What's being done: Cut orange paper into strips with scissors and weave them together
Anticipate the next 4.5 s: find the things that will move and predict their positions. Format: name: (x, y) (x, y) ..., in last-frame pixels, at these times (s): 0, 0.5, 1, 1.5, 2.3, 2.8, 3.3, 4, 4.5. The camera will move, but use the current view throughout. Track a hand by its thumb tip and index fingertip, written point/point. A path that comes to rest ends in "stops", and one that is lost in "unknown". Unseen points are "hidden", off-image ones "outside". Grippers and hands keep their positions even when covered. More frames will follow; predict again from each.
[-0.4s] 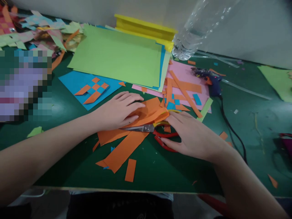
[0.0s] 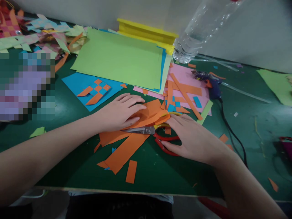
left hand: (139, 118)/(145, 109) (139, 117)/(145, 109) (139, 117)/(145, 109) (140, 118)/(145, 109) (139, 120)/(144, 109) (139, 119)/(145, 109) (140, 119)/(145, 109) (141, 124)/(145, 109) (141, 124)/(145, 109)

